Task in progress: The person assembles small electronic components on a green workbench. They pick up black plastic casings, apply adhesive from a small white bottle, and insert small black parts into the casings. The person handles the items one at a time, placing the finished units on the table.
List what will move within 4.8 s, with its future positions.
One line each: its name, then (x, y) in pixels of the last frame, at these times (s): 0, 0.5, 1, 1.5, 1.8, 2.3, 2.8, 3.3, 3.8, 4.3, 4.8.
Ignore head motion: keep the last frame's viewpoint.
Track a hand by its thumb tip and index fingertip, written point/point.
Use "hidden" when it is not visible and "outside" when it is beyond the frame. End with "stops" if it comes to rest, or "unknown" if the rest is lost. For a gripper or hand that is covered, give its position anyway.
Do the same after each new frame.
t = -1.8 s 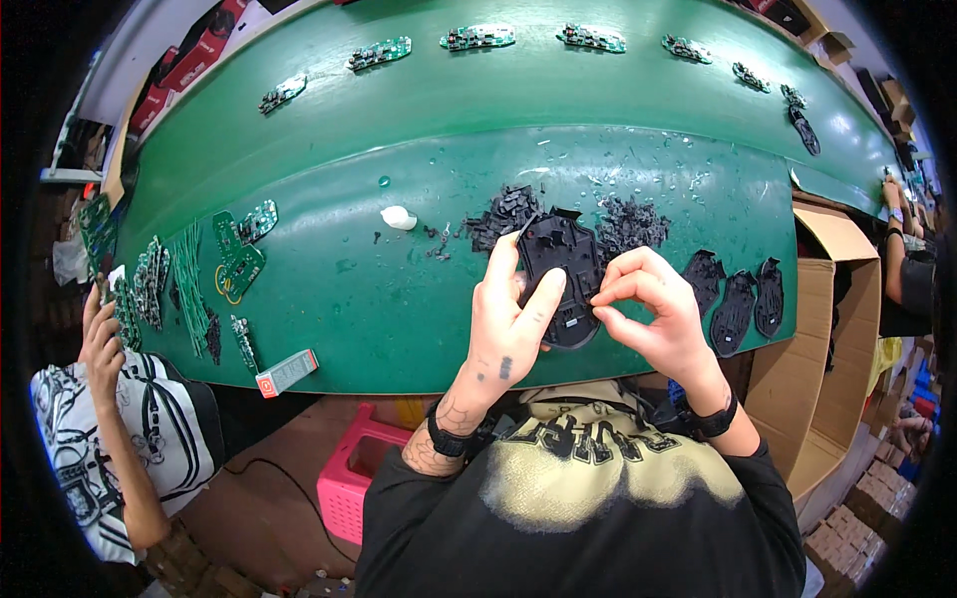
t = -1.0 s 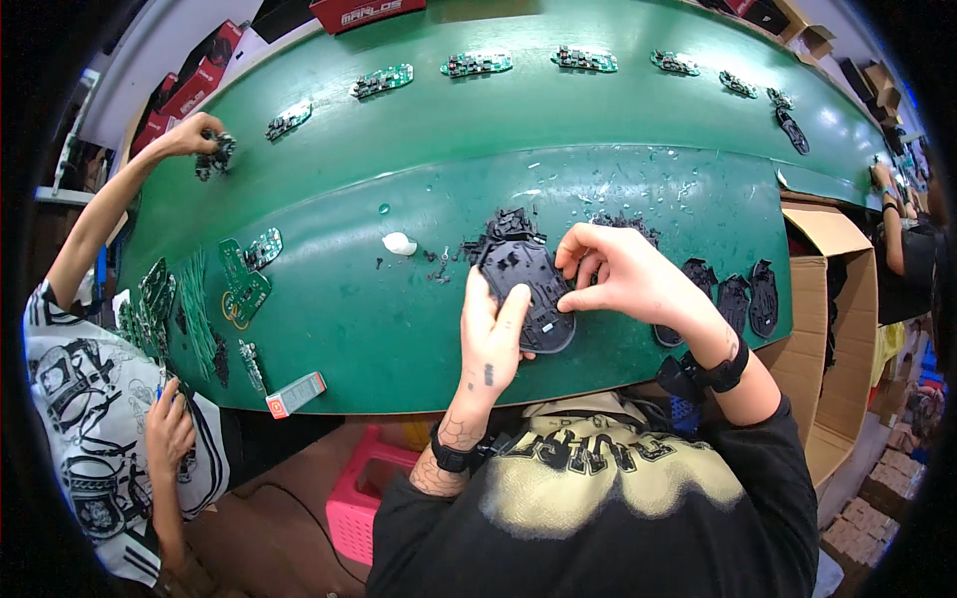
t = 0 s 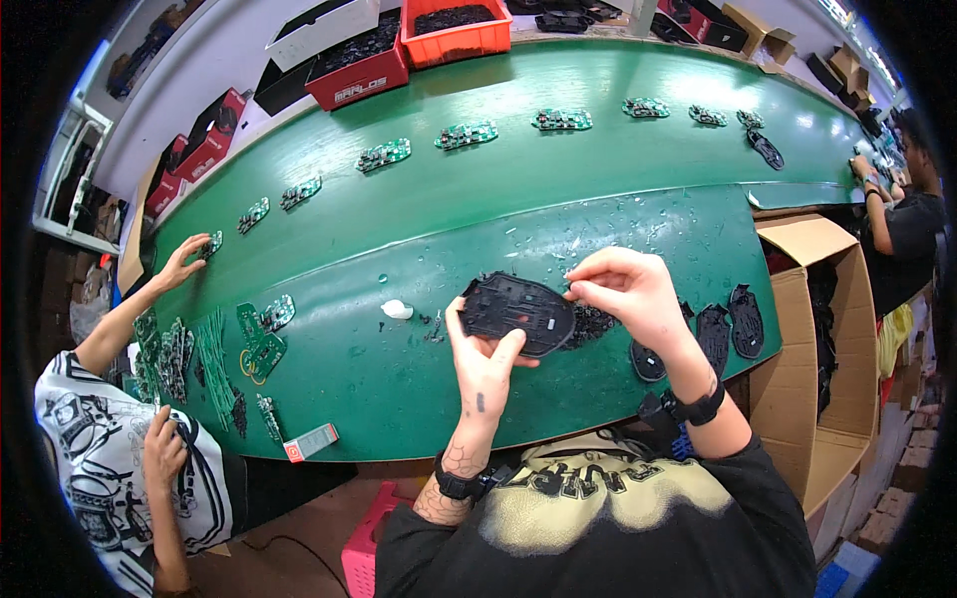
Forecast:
black plastic mouse casing: (517, 312) (612, 282) (721, 163) (739, 160) stops
black plastic mouse casing: (649, 357) (649, 357) (661, 345) (561, 367) (487, 365) (494, 353) (510, 348) (511, 355) (491, 349) (530, 327) (568, 317)
left hand: (520, 330)/(473, 290) (610, 303)/(575, 253) (662, 329)/(669, 291) (548, 354)/(538, 316) (468, 346)/(468, 337) (481, 343)/(478, 321) (499, 337)/(500, 315) (499, 344)/(499, 319) (478, 343)/(477, 323) (520, 331)/(492, 296) (560, 319)/(538, 282)
right hand: (577, 289)/(569, 278) (627, 271)/(622, 247) (726, 147)/(736, 143) (705, 127)/(706, 122) (623, 281)/(618, 273) (580, 341)/(569, 333) (557, 369)/(549, 358) (550, 359)/(547, 345) (566, 318)/(563, 308) (557, 315)/(557, 308) (592, 314)/(591, 300)

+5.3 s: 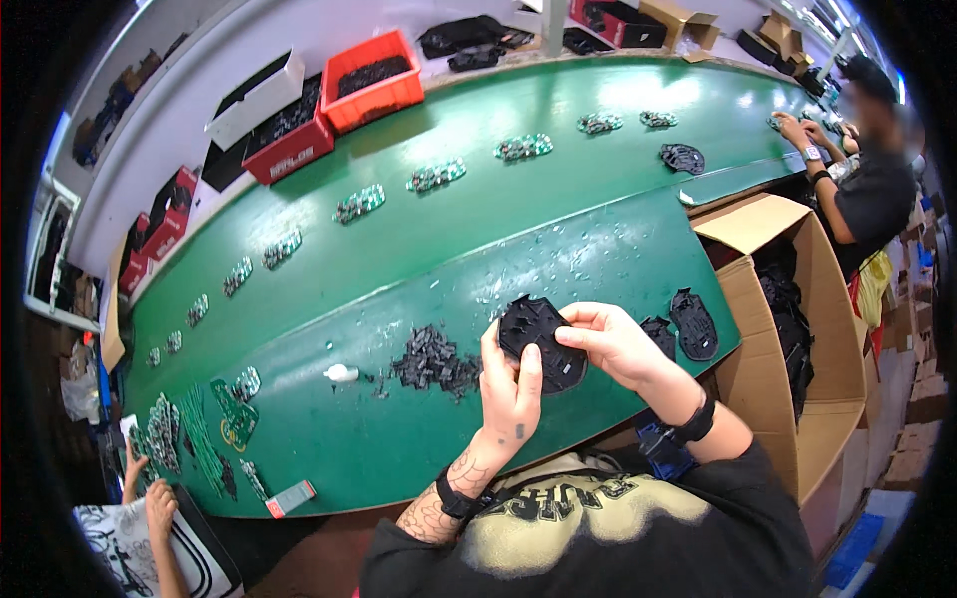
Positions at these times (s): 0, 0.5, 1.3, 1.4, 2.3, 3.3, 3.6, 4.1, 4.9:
black plastic mouse casing: (541, 344) (616, 160) (649, 157) stops
black plastic mouse casing: (656, 339) (656, 339) (599, 391) (562, 406) (435, 387) (464, 391) (470, 391) (474, 393) (436, 399)
left hand: (533, 348)/(504, 310) (622, 404)/(644, 376) (586, 395)/(574, 366) (561, 401)/(555, 371) (434, 378)/(437, 361) (467, 394)/(458, 366) (472, 395)/(466, 368) (476, 398)/(469, 373) (443, 409)/(422, 386)
right hand: (560, 336)/(548, 323) (621, 149)/(634, 148) (565, 316)/(564, 309) (564, 321)/(565, 314) (578, 324)/(577, 316) (512, 406)/(506, 397) (519, 403)/(513, 392) (515, 407)/(515, 394) (504, 361)/(510, 359)

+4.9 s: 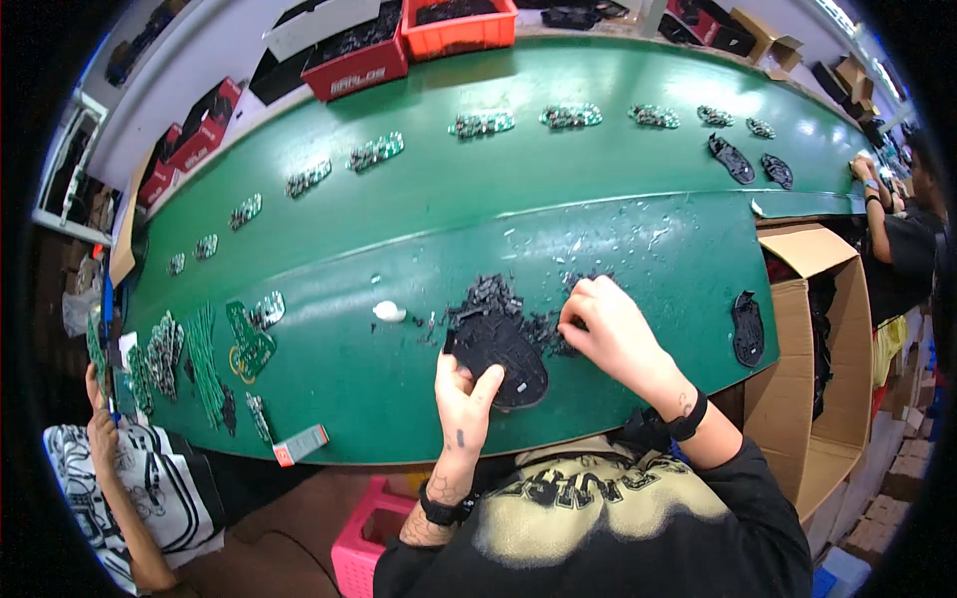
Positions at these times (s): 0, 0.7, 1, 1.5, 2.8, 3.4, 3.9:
black plastic mouse casing: (499, 357) (569, 326) (596, 324) (607, 289) (708, 162) stops
black plastic mouse casing: (746, 327) (746, 327) (746, 327) (746, 327) (747, 324) (724, 315) (556, 368)
left hand: (499, 368)/(478, 339) (566, 334)/(539, 282) (586, 331)/(567, 280) (572, 324)/(551, 275) (568, 336)/(575, 317) (547, 367)/(555, 350) (561, 378)/(548, 341)
right hand: (570, 328)/(577, 327) (591, 320)/(593, 311) (601, 308)/(590, 284) (607, 266)/(593, 254) (726, 300)/(750, 272) (703, 317)/(719, 292) (563, 322)/(563, 300)

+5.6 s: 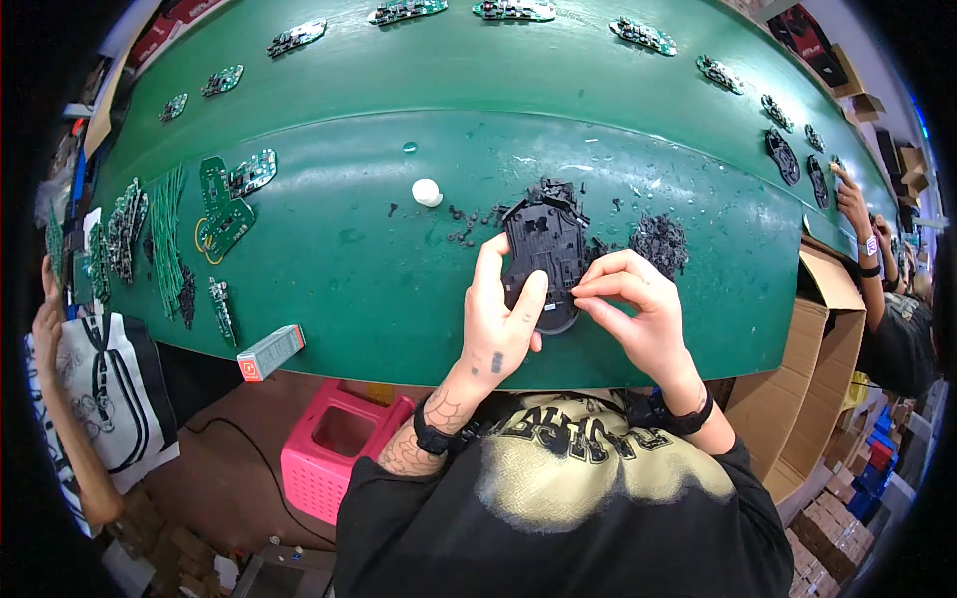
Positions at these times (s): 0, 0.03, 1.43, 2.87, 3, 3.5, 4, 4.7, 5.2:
black plastic mouse casing: (544, 265) (544, 265) (542, 265) (568, 228) (588, 233) (625, 215) (715, 125) (790, 173) (790, 173)
left hand: (543, 272)/(522, 237) (544, 272)/(523, 237) (542, 274)/(526, 241) (576, 250)/(554, 204) (598, 255)/(573, 204) (636, 258)/(611, 202) (590, 285)/(569, 226) (632, 377)/(686, 347) (627, 373)/(684, 343)
right hand: (583, 304)/(582, 290) (583, 303)/(583, 289) (575, 297)/(583, 278) (647, 235)/(646, 221) (642, 255)/(642, 239) (671, 229)/(661, 200) (742, 122)/(748, 128) (740, 428)/(740, 425) (765, 412)/(790, 388)

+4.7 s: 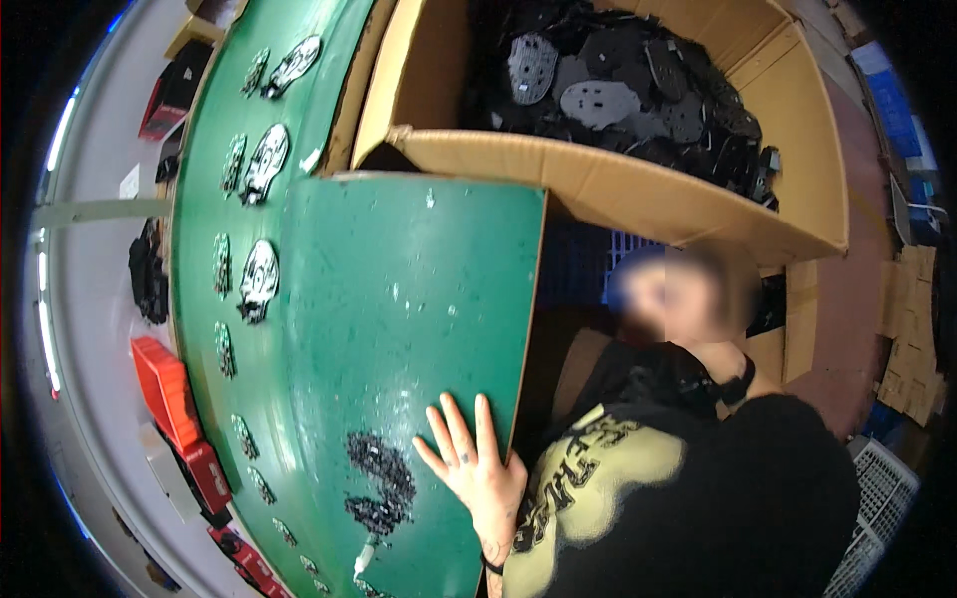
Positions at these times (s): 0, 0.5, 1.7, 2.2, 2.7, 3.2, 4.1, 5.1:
bunch of black plastic casings: hidden hidden (649, 143) (685, 104) (622, 133) (407, 466) (414, 527) (467, 585)
black plastic mouse casing: hidden hidden hidden hidden hidden hidden (379, 489) (441, 552)
left hand: (506, 451)/(479, 398) (501, 454)/(474, 397) (498, 447)/(485, 393) (508, 443)/(483, 392) (513, 459)/(422, 405) (448, 484)/(371, 455) (446, 543)/(406, 519) outside/(429, 573)
right hand: (635, 285)/(630, 284) (654, 134)/(622, 60) (653, 187)/(616, 133) (693, 110)/(653, 45) (682, 123)/(581, 58) (422, 496)/(372, 415) (389, 496)/(372, 483) (425, 568)/(418, 566)

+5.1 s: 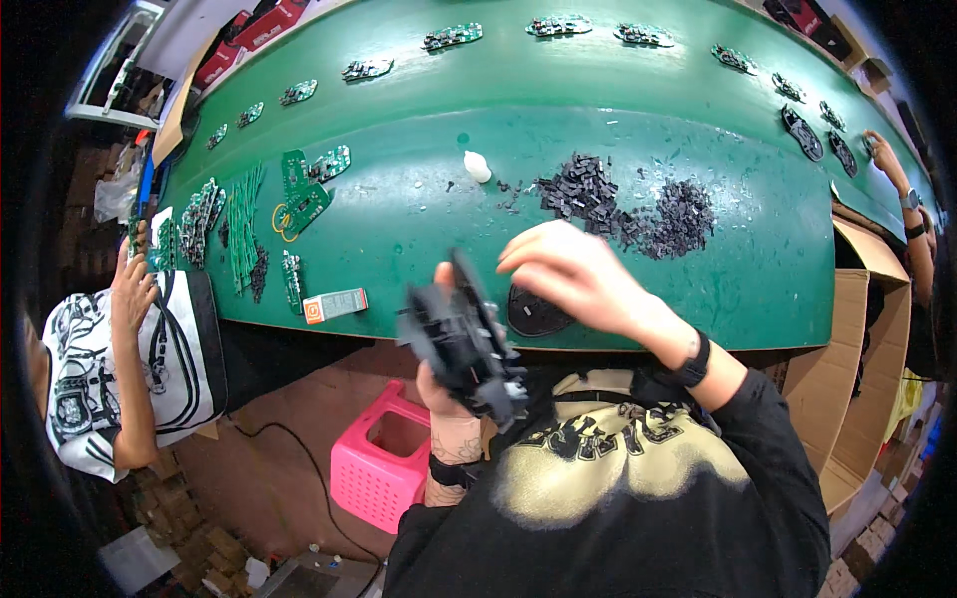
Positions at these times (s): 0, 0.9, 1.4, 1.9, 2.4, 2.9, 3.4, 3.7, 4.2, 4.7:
bunch of black plastic casings: (464, 344) (507, 288) (534, 293) (675, 316) (655, 299) (716, 360) (693, 325) (653, 320) (670, 338) hidden
black plastic mouse casing: hidden (702, 299) (635, 314) (690, 306) (733, 299) stops
black plastic mouse casing: hidden hidden hidden (700, 269) (714, 269) (809, 287) (747, 284) stops
black plastic mouse casing: hidden hidden hidden (742, 282) (756, 275) (832, 319) (808, 308) (791, 276) (787, 289) (787, 289)
left hand: (414, 350)/(441, 274) (493, 313)/(486, 286) (513, 321)/(513, 286) (673, 334)/(664, 286) (654, 316)/(639, 269) (697, 374)/(716, 343) (682, 341)/(679, 296) (648, 325)/(626, 264) (656, 348)/(642, 272) (407, 254)/(394, 249)
right hand: (523, 278)/(511, 264) (704, 332)/(714, 321) (645, 352)/(652, 316) (756, 289)/(757, 280) (783, 270)/(779, 257) (857, 321)/(857, 311) (833, 300)/(831, 292) (806, 262)/(815, 252) (712, 341)/(707, 305) (826, 288)/(831, 277)

